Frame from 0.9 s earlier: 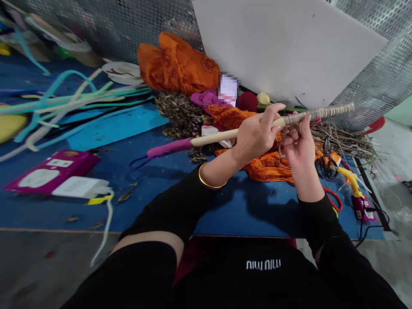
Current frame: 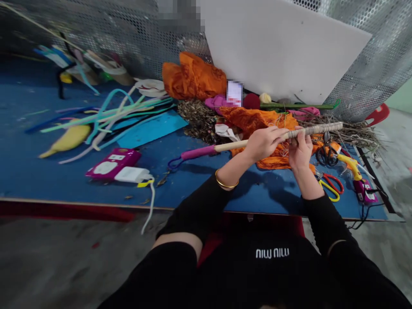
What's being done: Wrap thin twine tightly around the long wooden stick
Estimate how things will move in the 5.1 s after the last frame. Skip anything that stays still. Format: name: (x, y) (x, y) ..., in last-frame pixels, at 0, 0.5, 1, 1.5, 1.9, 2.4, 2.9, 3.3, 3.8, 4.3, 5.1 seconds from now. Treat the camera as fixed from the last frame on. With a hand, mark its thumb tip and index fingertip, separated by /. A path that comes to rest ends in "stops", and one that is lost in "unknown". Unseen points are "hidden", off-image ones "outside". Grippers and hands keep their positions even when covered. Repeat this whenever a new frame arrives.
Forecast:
long wooden stick with pink grip: (243, 143) (244, 150) stops
bundle of thin twine: (294, 142) (289, 149) stops
left hand: (282, 139)/(288, 131) (278, 144)/(283, 138) stops
right hand: (301, 128)/(297, 131) (294, 133)/(290, 137) stops

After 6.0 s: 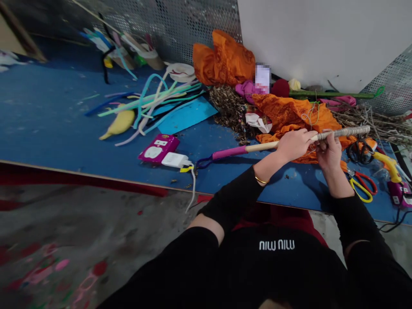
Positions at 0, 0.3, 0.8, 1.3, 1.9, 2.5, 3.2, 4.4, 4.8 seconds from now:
long wooden stick with pink grip: (274, 145) (271, 146) (273, 145) (272, 147) (266, 121) stops
bundle of thin twine: (323, 146) (321, 147) (318, 147) (316, 152) (333, 113) (331, 120) (329, 115) (341, 101) (337, 101)
left hand: (312, 139)/(316, 135) (309, 141)/(314, 137) (309, 141)/(311, 138) (307, 144)/(308, 141) (317, 112)/(319, 108) (312, 107)/(319, 101) (309, 112)/(311, 112) (309, 128)/(310, 128) (308, 129)/(311, 123)
right hand: (331, 130)/(325, 133) (327, 131)/(321, 134) (324, 132)/(319, 136) (323, 135)/(317, 139) (346, 94)/(337, 99) (352, 98)/(339, 114) (342, 97)/(330, 114) (338, 108)/(329, 120) (329, 108)/(326, 119)

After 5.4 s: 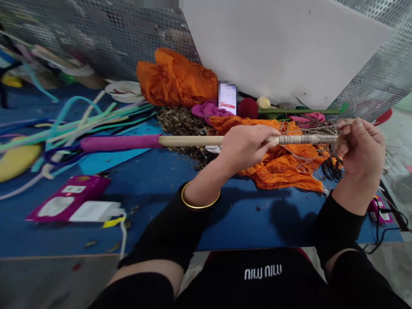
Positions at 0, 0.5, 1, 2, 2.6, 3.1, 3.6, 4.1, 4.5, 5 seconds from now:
long wooden stick with pink grip: (217, 141) (211, 142) (207, 145) (221, 143) (221, 144) (222, 146) (223, 142) (221, 141) (209, 134) (207, 140)
bundle of thin twine: (343, 135) (311, 138) (285, 138) (275, 149) (302, 126) (302, 123) (292, 127) (296, 127) (345, 133) (303, 131)
left hand: (270, 142)/(277, 136) (271, 136)/(275, 131) (265, 126)/(269, 121) (269, 133)/(274, 126) (271, 138)/(272, 138) (273, 143)/(272, 147) (275, 146)/(276, 145) (273, 143)/(277, 140) (265, 139)/(272, 135) (266, 131)/(272, 123)
right hand: (352, 118)/(346, 133) (300, 130)/(304, 141) (282, 141)/(280, 151) (275, 150)/(270, 160) (297, 136)/(291, 152) (295, 136)/(290, 147) (289, 131)/(285, 140) (294, 128)/(295, 141) (349, 116)/(348, 124) (293, 127)/(292, 135)

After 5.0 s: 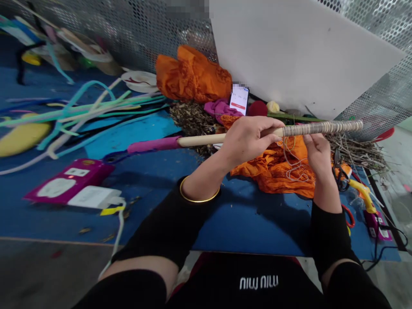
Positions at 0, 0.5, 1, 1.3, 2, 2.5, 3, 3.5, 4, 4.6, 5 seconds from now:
long wooden stick with pink grip: (220, 138) (220, 140) (232, 142) (232, 145) (230, 146) (233, 145) (236, 144) (221, 132) (219, 132) (216, 136) (222, 141)
bundle of thin twine: (312, 139) (297, 142) (299, 151) (292, 154) (308, 135) (303, 132) (302, 133) (337, 145) (318, 145) (342, 139) (288, 152)
left hand: (277, 136)/(283, 129) (277, 132)/(282, 127) (282, 140)/(284, 135) (280, 140)/(283, 136) (282, 144)/(282, 143) (279, 148)/(279, 148) (284, 148)/(284, 148) (272, 139)/(276, 135) (273, 136)/(280, 131) (271, 129)/(275, 123) (276, 135)/(282, 128)
right hand: (302, 134)/(299, 142) (298, 145)/(288, 151) (311, 140)/(303, 159) (304, 143)/(296, 163) (308, 142)/(297, 152) (301, 137)/(295, 148) (296, 139)/(293, 152) (339, 134)/(336, 145) (311, 143)/(313, 147) (343, 134)/(341, 133) (274, 146)/(276, 137)

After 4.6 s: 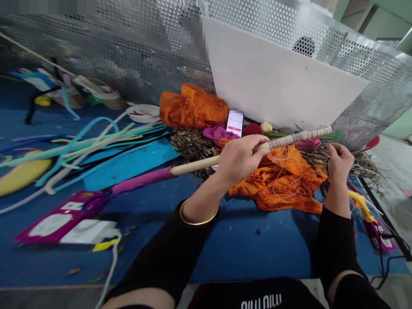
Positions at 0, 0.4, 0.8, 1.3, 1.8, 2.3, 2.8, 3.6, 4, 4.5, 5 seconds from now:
long wooden stick with pink grip: (214, 160) (220, 164) (222, 164) (225, 168) (233, 163) (230, 165) (230, 167) (230, 164) (231, 161) (223, 155) (217, 155)
bundle of thin twine: (330, 151) (281, 168) (281, 161) (286, 163) (286, 168) (300, 151) (294, 152) (292, 151) (290, 152) (318, 157) (313, 157)
left hand: (264, 149)/(267, 143) (269, 154)/(274, 147) (269, 154)/(274, 149) (270, 162)/(277, 159) (274, 158)/(274, 157) (271, 160)/(271, 160) (273, 165)/(274, 165) (271, 167)/(271, 166) (274, 167)/(277, 160) (269, 159)/(272, 157) (267, 155)/(273, 149)
right hand: (330, 147)/(328, 145) (268, 163)/(270, 155) (285, 171)/(276, 177) (293, 154)/(286, 167) (292, 154)/(289, 169) (299, 154)/(290, 164) (294, 159)/(286, 167) (291, 155)/(288, 165) (288, 155)/(287, 167) (322, 145)/(318, 156) (304, 149)/(304, 152)

